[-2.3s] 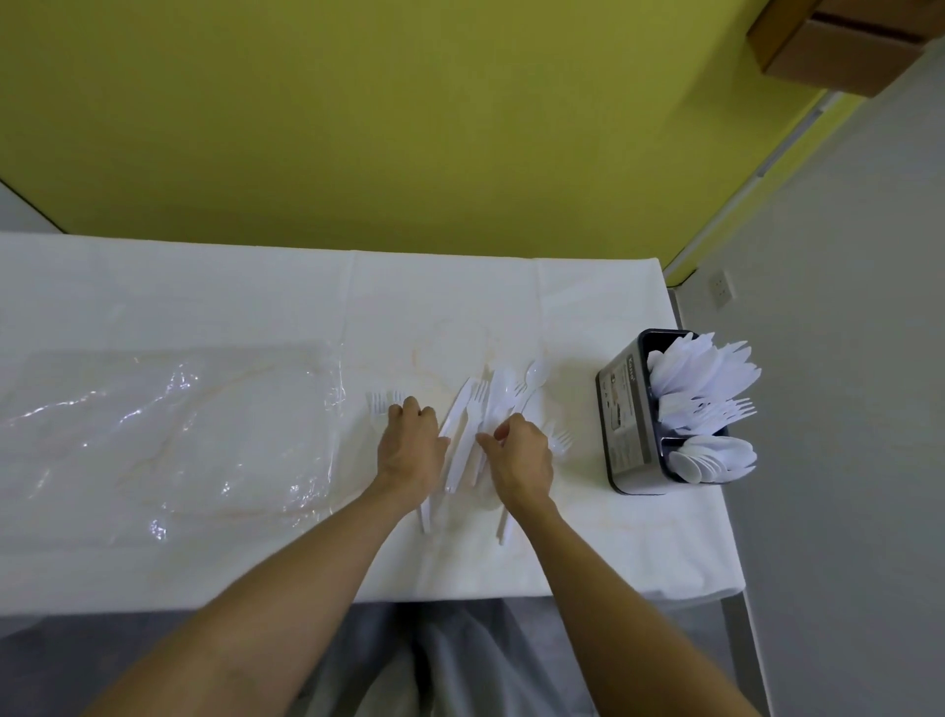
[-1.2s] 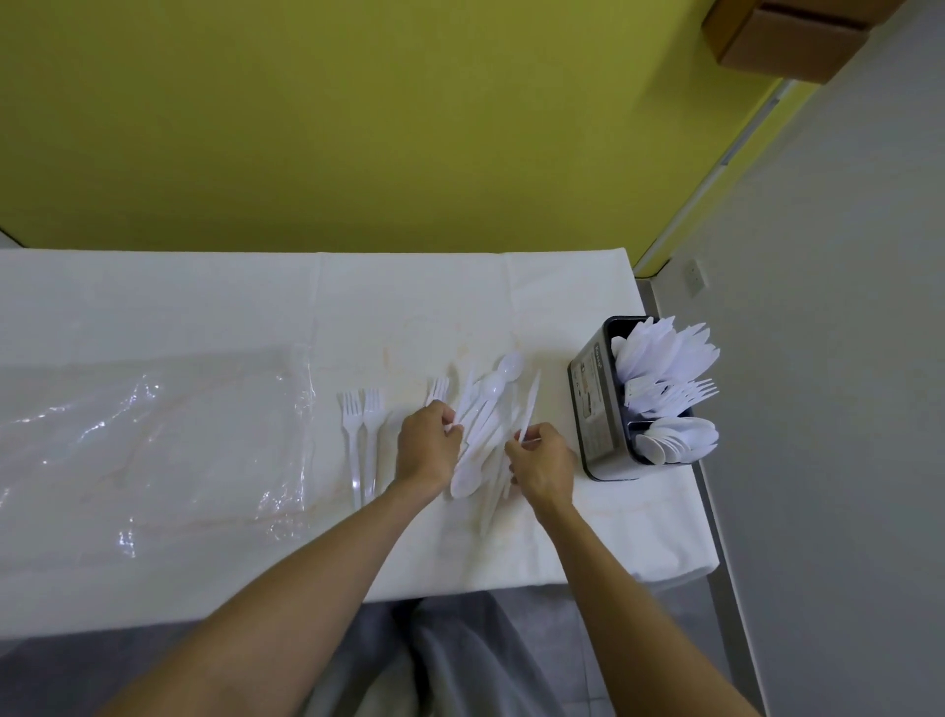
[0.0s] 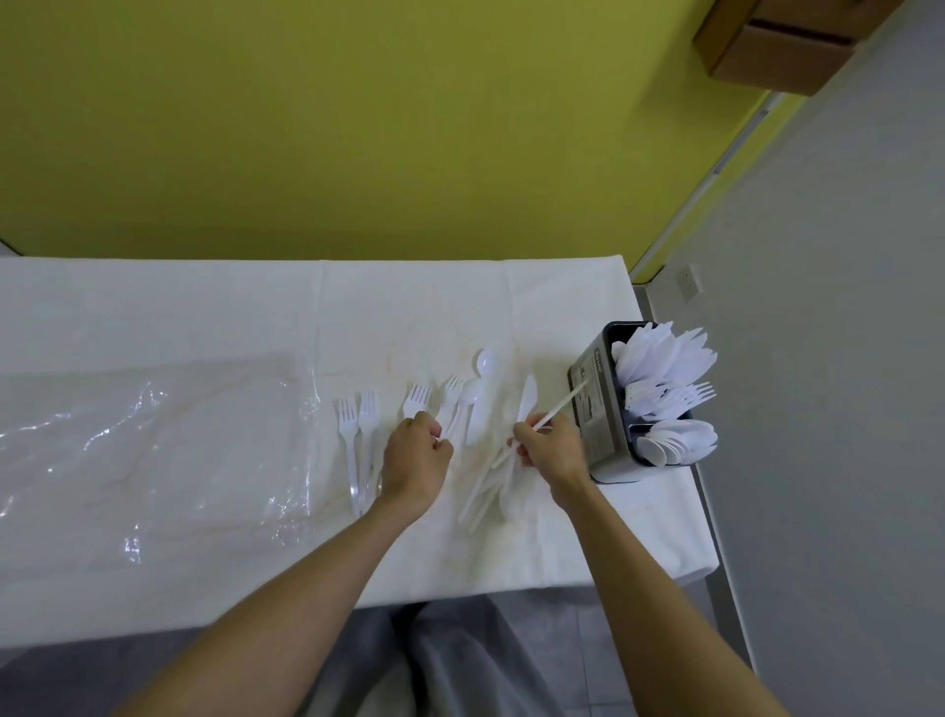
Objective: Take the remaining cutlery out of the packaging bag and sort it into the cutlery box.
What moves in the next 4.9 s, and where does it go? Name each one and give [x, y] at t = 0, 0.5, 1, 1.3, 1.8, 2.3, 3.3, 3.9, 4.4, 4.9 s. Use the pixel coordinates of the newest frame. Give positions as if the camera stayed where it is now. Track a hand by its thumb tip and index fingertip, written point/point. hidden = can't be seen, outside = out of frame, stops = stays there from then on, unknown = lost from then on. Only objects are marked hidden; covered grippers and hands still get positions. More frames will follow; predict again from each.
bunch of white plastic knives: [524, 432] [543, 456] [513, 445] [503, 446] [495, 448] [524, 405] [714, 343] [709, 350] [672, 357] hidden
small bunch of white plastic knives: [442, 421] [480, 453] [440, 439] [407, 445] [372, 447] [403, 415] [637, 329] [643, 357] [637, 358] hidden
left hand: [438, 439]/[438, 437] [468, 481]/[464, 481] [425, 477]/[416, 469] [400, 477]/[395, 470] [360, 469]/[361, 466] [400, 429]/[396, 435] [636, 355]/[629, 355] [632, 377]/[636, 366] [620, 376]/[625, 373] [594, 378]/[602, 372]
right hand: [520, 431]/[519, 436] [537, 467]/[541, 474] [507, 461]/[513, 472] [475, 459]/[499, 465] [482, 452]/[495, 460] [504, 422]/[503, 418] [685, 357]/[688, 353] [695, 352]/[698, 370] [692, 349]/[667, 326] [657, 375]/[658, 322]

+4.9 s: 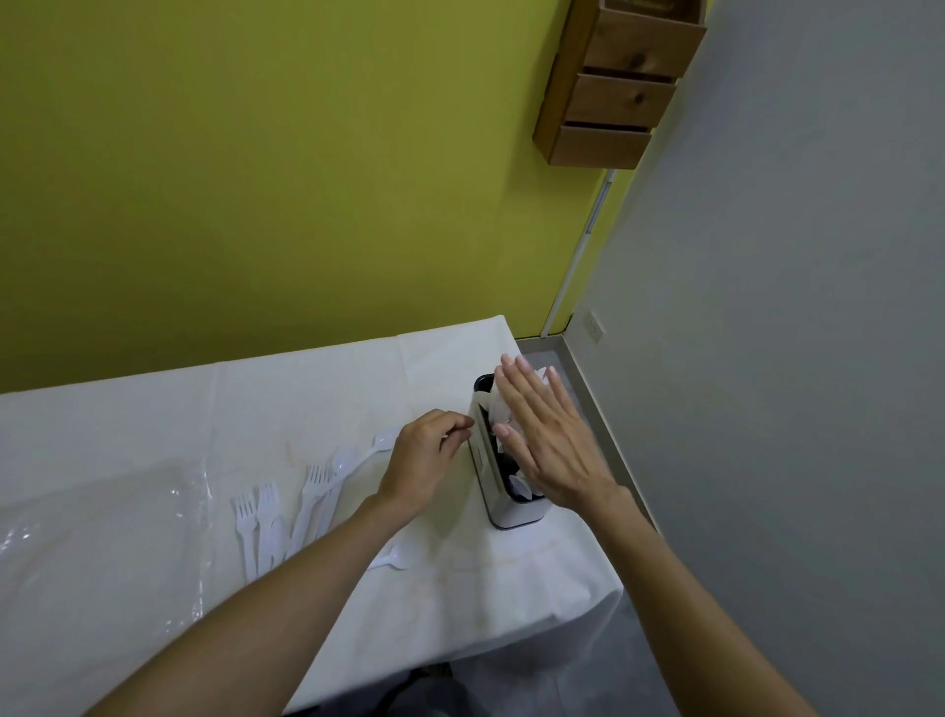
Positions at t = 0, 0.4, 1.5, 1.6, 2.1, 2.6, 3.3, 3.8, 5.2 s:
bunch of white plastic forks: [258, 532] [258, 532] [258, 532] [257, 528] [254, 512] [258, 513] [260, 513] [247, 525] [246, 527]
pair of white plastic forks: hidden [407, 500] [407, 500] [407, 500] [407, 500] [410, 503] [413, 507] [416, 489] [318, 492]
left hand: [464, 429]/[472, 422] [373, 459]/[379, 447] [251, 554]/[238, 562] [277, 560]/[260, 563] [261, 530]/[259, 539] [289, 527]/[280, 523] [289, 532]/[285, 536] [243, 543]/[230, 552] [245, 543]/[232, 553]
right hand: [501, 417]/[503, 370] [442, 437]/[424, 419] [380, 540]/[351, 514] [368, 544]/[330, 515] [392, 541]/[364, 522] [387, 495]/[368, 483] [413, 510]/[419, 523] [411, 486]/[426, 494] [317, 501]/[311, 495]

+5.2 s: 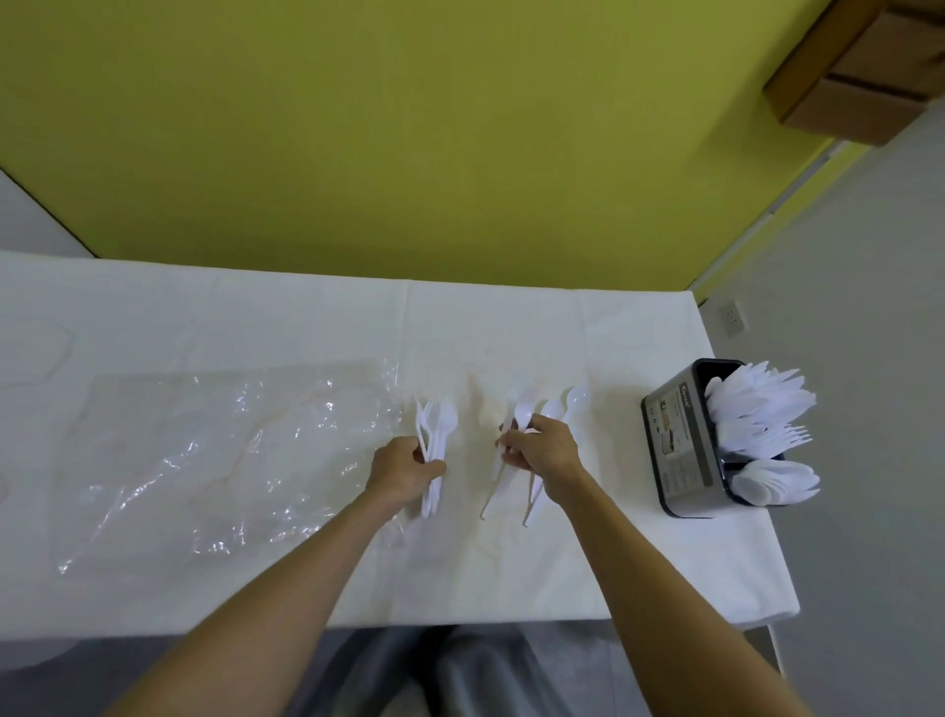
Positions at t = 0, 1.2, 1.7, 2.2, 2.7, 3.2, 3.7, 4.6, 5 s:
bunch of white plastic forks: [433, 448] [715, 402] [720, 432] [765, 441] hidden hidden hidden hidden hidden
pair of white plastic forks: [514, 436] [810, 423] [822, 437] [784, 446] hidden hidden hidden hidden hidden
pair of white plastic spoons: [561, 414] [561, 414] [561, 414] [561, 414] [561, 414] [559, 423] [557, 432] [583, 413] [566, 432]
left hand: [438, 464]/[427, 470] [745, 426]/[725, 444] [742, 462]/[733, 431] [793, 482]/[752, 437] [701, 459]/[706, 437] [588, 445]/[592, 432] [501, 486]/[492, 492] [511, 473]/[502, 476] [488, 479]/[480, 481]
right hand: [509, 444]/[505, 437] [768, 443]/[793, 456] [807, 444]/[827, 404] [805, 445]/[796, 418] [796, 465]/[785, 407] [721, 450]/[706, 419] [546, 461]/[567, 479] [580, 409]/[597, 415] [558, 427]/[571, 434]

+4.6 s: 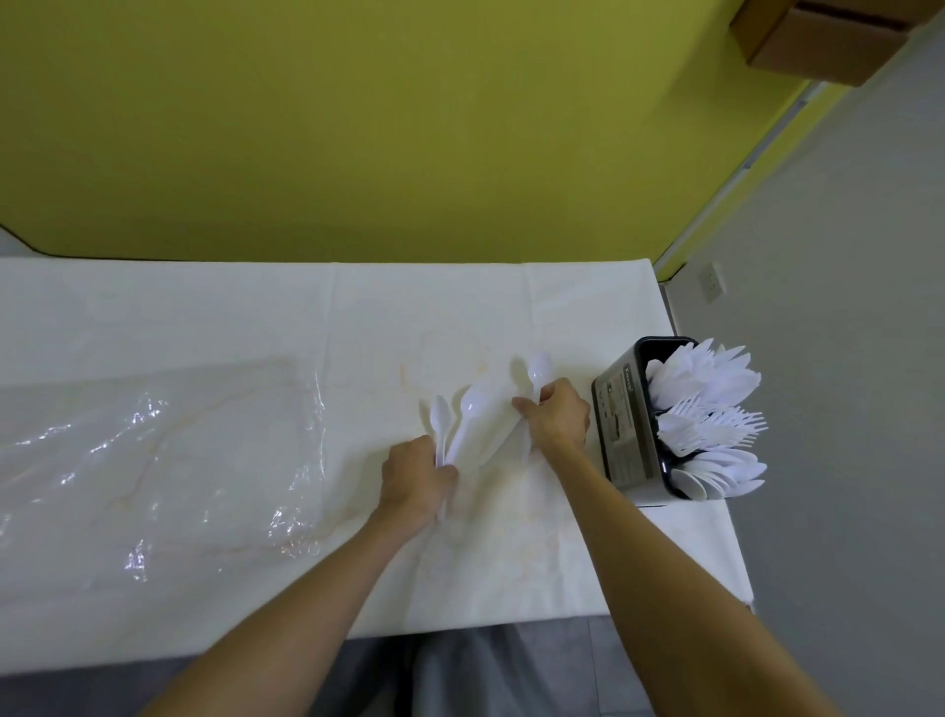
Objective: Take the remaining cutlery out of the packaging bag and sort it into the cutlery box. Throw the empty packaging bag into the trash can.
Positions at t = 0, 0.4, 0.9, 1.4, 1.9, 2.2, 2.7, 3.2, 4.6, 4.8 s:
metal cutlery box with black rim: [647, 423] [647, 423] [647, 423] [647, 423] [647, 423] [647, 423] [647, 421] [492, 323] [458, 316] [458, 316]
clear plastic packaging bag: [156, 473] [156, 473] [156, 473] [156, 473] [156, 473] [156, 473] [156, 473] [156, 473] [467, 486] [462, 479]
pair of white plastic spoons: [447, 441] [423, 447] [562, 398] [686, 433] [683, 471] [681, 471] hidden hidden hidden hidden
pair of white plastic spoons: [529, 399] [508, 422] [739, 478] [799, 483] [729, 479] [729, 479] hidden hidden hidden hidden
left hand: [446, 470]/[434, 475] [421, 478]/[411, 481] [571, 434]/[556, 433] [686, 458]/[683, 461] [661, 490]/[688, 454] [610, 427]/[631, 418] [619, 337]/[628, 349] [418, 314]/[425, 319] [454, 481]/[462, 432] [438, 470]/[423, 428]
right hand: [522, 396]/[542, 401] [498, 416]/[510, 424] [710, 471]/[727, 486] [762, 470]/[780, 503] [749, 509]/[789, 457] [710, 525]/[796, 479] [645, 478]/[701, 454] [562, 343]/[572, 277] [557, 464]/[548, 428] [520, 478]/[531, 434]

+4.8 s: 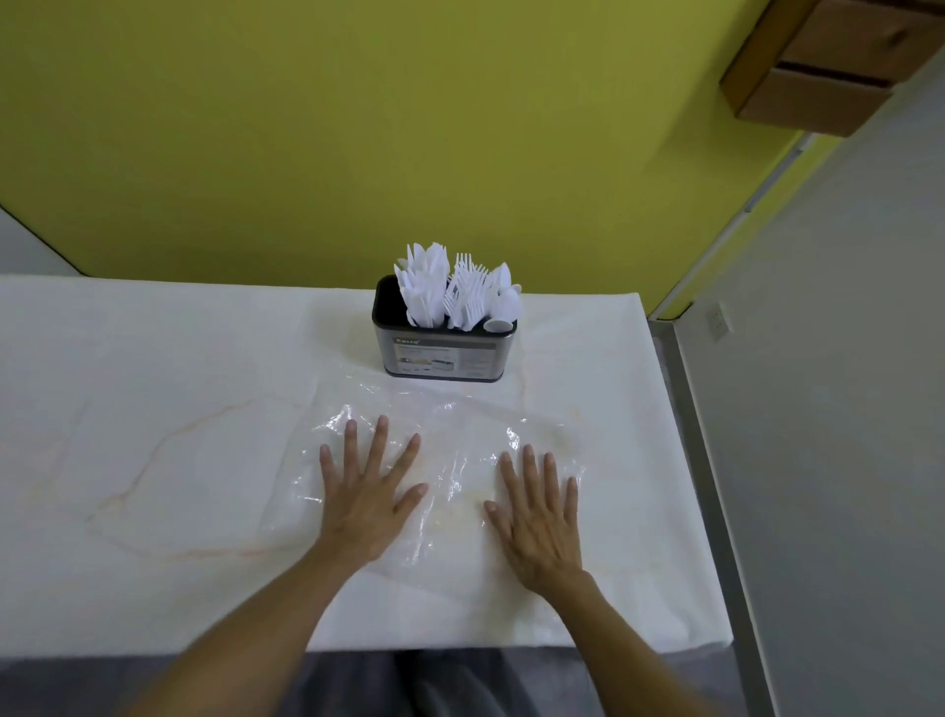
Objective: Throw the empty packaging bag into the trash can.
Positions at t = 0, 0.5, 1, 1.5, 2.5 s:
clear plastic packaging bag: [428, 491] [438, 496] [398, 497] [349, 505] [777, 437]
left hand: [416, 487]/[406, 445] [393, 487]/[398, 452] [335, 504]/[319, 470] [321, 497]/[297, 477] [701, 471]/[714, 431]
right hand: [495, 498]/[510, 456] [538, 504]/[591, 489] [461, 497]/[464, 479] [399, 498]/[407, 485] [736, 494]/[746, 480]

